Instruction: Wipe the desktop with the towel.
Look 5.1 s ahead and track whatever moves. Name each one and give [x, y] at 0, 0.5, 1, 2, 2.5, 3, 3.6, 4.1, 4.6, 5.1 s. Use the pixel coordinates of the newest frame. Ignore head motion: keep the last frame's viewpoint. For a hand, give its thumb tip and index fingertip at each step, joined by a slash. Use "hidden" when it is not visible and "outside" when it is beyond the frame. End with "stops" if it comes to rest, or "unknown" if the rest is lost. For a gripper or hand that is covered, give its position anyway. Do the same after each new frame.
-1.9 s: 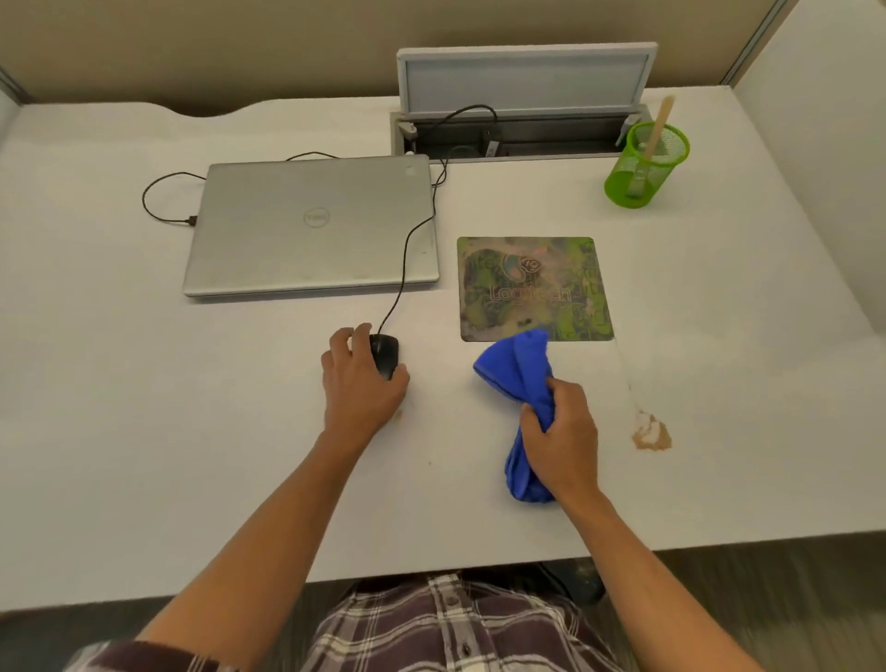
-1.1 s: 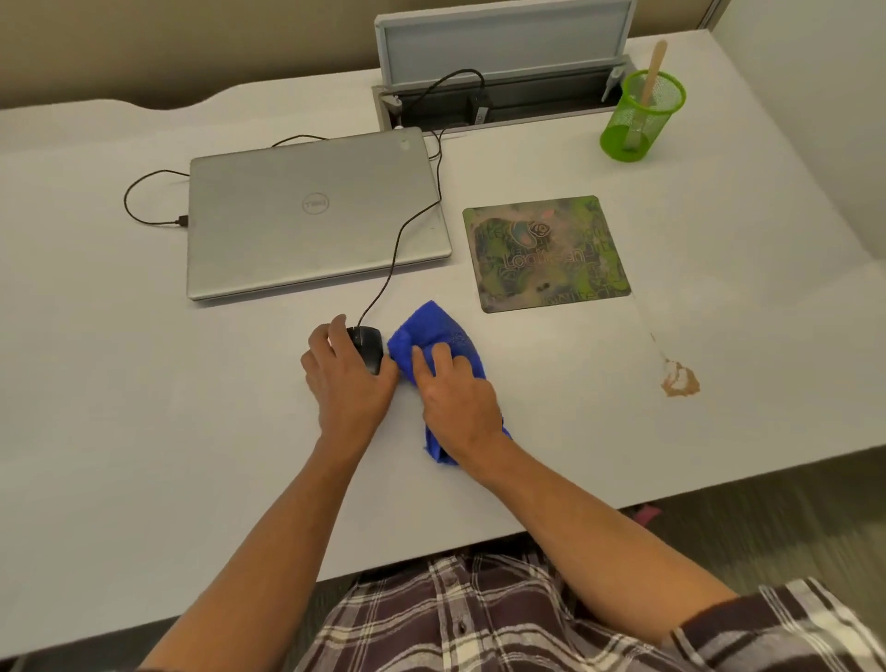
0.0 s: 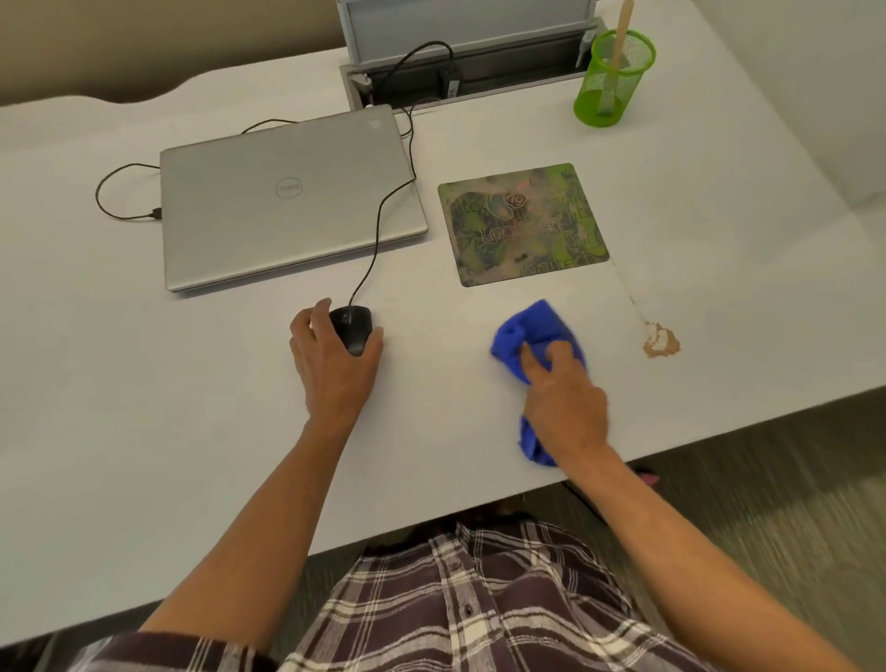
blue towel: [540, 371] [488, 389] [515, 370] [585, 308] [709, 399] [763, 379] [722, 406] [579, 332] [584, 330] [527, 339]
left hand: [378, 332]/[329, 302] [395, 344]/[349, 321] [463, 339]/[457, 315] [512, 292]/[509, 266] [512, 291]/[507, 264] [516, 293]/[508, 264] [514, 292]/[507, 267] [505, 289]/[506, 263] [469, 286]/[487, 261] [479, 273]/[481, 261]
right hand: [537, 378]/[529, 340] [492, 415]/[477, 370] [514, 371]/[507, 327] [610, 309]/[616, 275] [741, 405]/[759, 374] [788, 390]/[812, 363] [748, 407]/[768, 377] [594, 330]/[603, 294] [602, 320]/[605, 292] [533, 329]/[527, 299]

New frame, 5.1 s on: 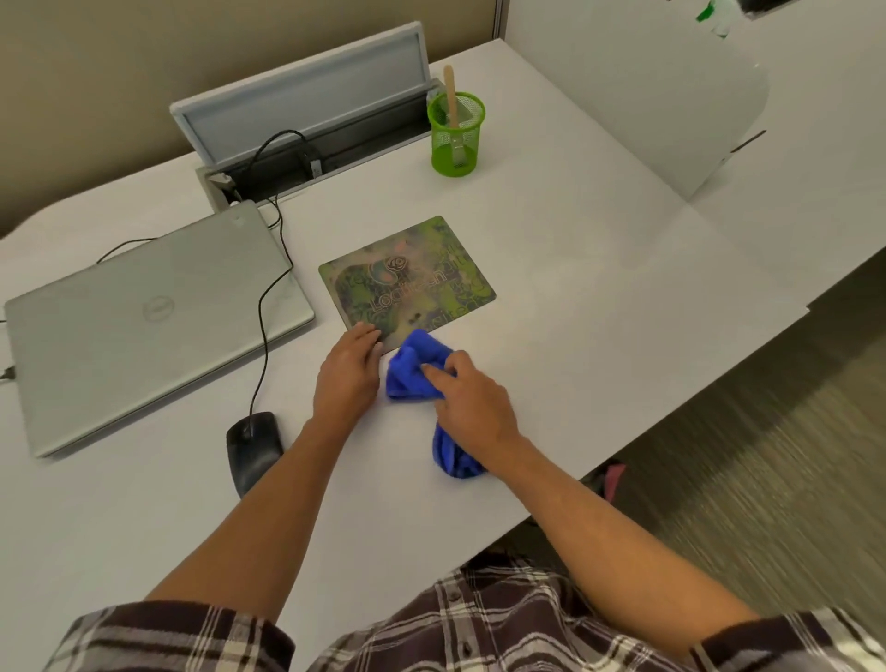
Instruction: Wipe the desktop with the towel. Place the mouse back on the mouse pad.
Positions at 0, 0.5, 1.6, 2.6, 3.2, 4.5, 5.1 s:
blue towel: [436, 399] [470, 332] [708, 455] [558, 242] [506, 200] [515, 201] [515, 201]
black wired mouse: [256, 453] [256, 453] [256, 453] [256, 453] [256, 453] [263, 444] [332, 350]
left hand: [375, 345]/[376, 331] [397, 349]/[384, 332] [398, 345]/[383, 328] [397, 342]/[383, 334] [394, 342]/[383, 334] [284, 424]/[234, 427] [353, 334]/[310, 337]
right hand: [438, 388]/[427, 359] [482, 316]/[474, 296] [732, 451]/[735, 449] [564, 227]/[559, 210] [506, 197]/[503, 176] [470, 267]/[471, 268] [479, 257]/[471, 269]

